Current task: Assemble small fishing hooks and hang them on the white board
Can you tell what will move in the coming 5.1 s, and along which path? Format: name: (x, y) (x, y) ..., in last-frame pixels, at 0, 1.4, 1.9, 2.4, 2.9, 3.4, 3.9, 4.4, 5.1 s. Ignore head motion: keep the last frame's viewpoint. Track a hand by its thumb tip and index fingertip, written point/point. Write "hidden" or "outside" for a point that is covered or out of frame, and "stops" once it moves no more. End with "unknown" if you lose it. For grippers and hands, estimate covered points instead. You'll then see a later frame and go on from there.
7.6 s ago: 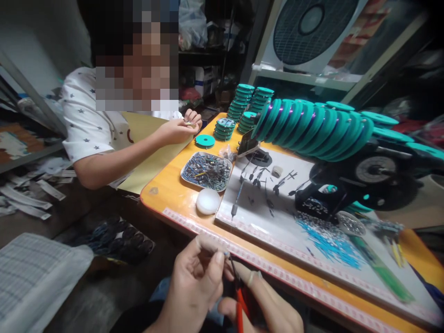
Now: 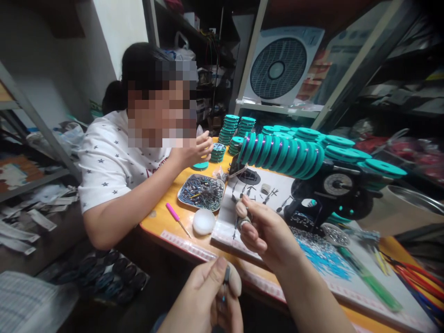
thin dark fishing rig: (228, 276) (236, 219) (229, 241) (221, 267) (217, 271) (223, 250) (222, 249) (221, 251) (228, 249)
left hand: (226, 262)/(246, 283) (239, 207)/(246, 226) (232, 211)/(239, 231) (227, 229)/(247, 269) (218, 248)/(234, 274) (219, 252)/(241, 273) (222, 252)/(239, 274) (217, 255)/(240, 281) (223, 255)/(241, 273)
right hand: (241, 195)/(240, 213) (249, 178)/(232, 188) (243, 175)/(255, 196) (242, 175)/(240, 191) (226, 229)/(219, 237) (223, 227)/(222, 242) (229, 222)/(219, 239) (222, 232)/(217, 243) (232, 231)/(225, 243)

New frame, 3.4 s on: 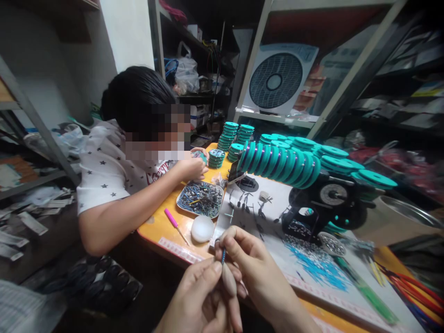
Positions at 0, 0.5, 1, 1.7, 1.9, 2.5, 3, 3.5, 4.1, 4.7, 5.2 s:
thin dark fishing rig: (223, 259) (223, 258) (222, 260) (229, 258) (229, 246) (231, 255) (233, 263) (228, 268) (227, 268) (228, 263) (229, 260)
left hand: (220, 261)/(241, 283) (223, 261)/(239, 284) (218, 264)/(240, 292) (223, 265)/(241, 283) (225, 243)/(230, 231) (246, 214)/(257, 233) (236, 213)/(245, 238) (235, 221)/(243, 233) (234, 226)/(246, 239) (249, 204)/(264, 218) (239, 211)/(248, 229)
right hand: (224, 235)/(223, 251) (230, 231)/(219, 247) (223, 241)/(217, 252) (233, 240)/(226, 252) (233, 246)/(233, 260) (258, 188)/(241, 190) (245, 183)/(248, 200) (246, 184)/(249, 200) (246, 181)/(251, 202) (249, 183)/(235, 194) (246, 180)/(253, 197)

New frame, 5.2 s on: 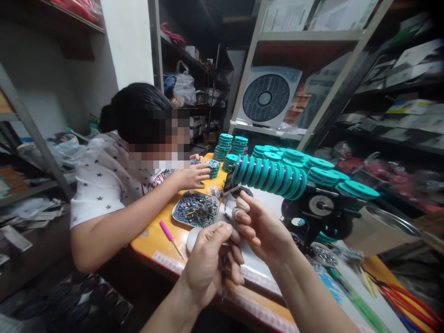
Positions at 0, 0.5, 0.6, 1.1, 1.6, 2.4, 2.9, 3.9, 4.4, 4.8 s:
thin dark fishing rig: (223, 273) (224, 264) (224, 262) (227, 263) (221, 266) (219, 261) (226, 242) (220, 256) stops
thin dark fishing rig: hidden hidden hidden hidden hidden hidden hidden (240, 261) outside (245, 258)
left hand: (232, 223)/(242, 241) (232, 231)/(233, 241) (229, 230)/(231, 241) (230, 233)/(235, 244) (222, 240)/(231, 235) (225, 240)/(224, 250) (229, 271)/(221, 242) (238, 278)/(270, 326) (233, 296)/outside (244, 304)/(258, 288)
right hand: (239, 192)/(246, 209) (240, 192)/(245, 211) (240, 192)/(245, 210) (241, 191)/(244, 210) (257, 198)/(249, 199) (227, 232)/(223, 236) (240, 198)/(240, 210) (247, 225)/(246, 244) (246, 224)/(245, 245) (246, 224)/(230, 236)

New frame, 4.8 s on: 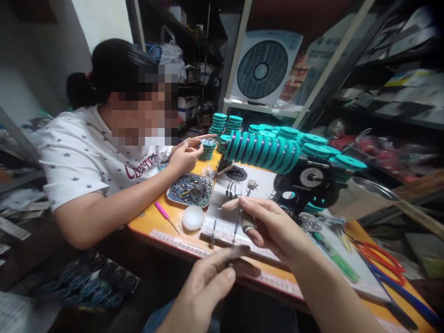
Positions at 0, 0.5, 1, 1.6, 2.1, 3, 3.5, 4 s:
thin dark fishing rig: (237, 228) (232, 237) (228, 246) (226, 264) (213, 272) (218, 258) (222, 255) (230, 210)
left hand: (235, 266)/(249, 252) (241, 213)/(246, 231) (230, 213)/(234, 231) (230, 229)/(250, 255) (217, 252)/(230, 276) (220, 273)/(231, 300) (218, 266)/(230, 294) (223, 197)/(247, 214)
right hand: (237, 197)/(222, 210) (239, 198)/(223, 207) (240, 182)/(248, 207) (240, 183)/(242, 204) (217, 239)/(215, 247) (217, 256)/(216, 261) (223, 253)/(221, 264) (242, 255)/(249, 271)

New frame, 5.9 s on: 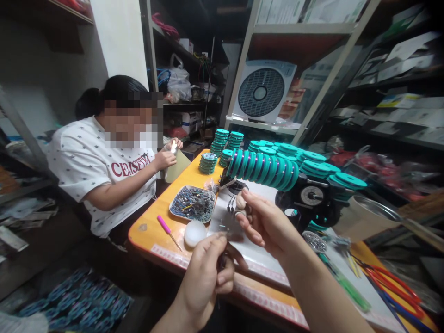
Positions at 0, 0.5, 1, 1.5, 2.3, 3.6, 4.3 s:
thin dark fishing rig: hidden hidden hidden hidden hidden (251, 224) (243, 251)
left hand: (227, 234)/(236, 238) (240, 215)/(245, 232) (233, 226)/(244, 242) (225, 226)/(236, 227) (231, 228)/(232, 237) (231, 263)/(233, 236) (242, 250)/(257, 285)
right hand: (241, 189)/(239, 205) (244, 189)/(239, 203) (241, 189)/(248, 207) (243, 191)/(245, 206) (244, 192)/(245, 206) (259, 196)/(254, 209) (247, 211)/(247, 229)

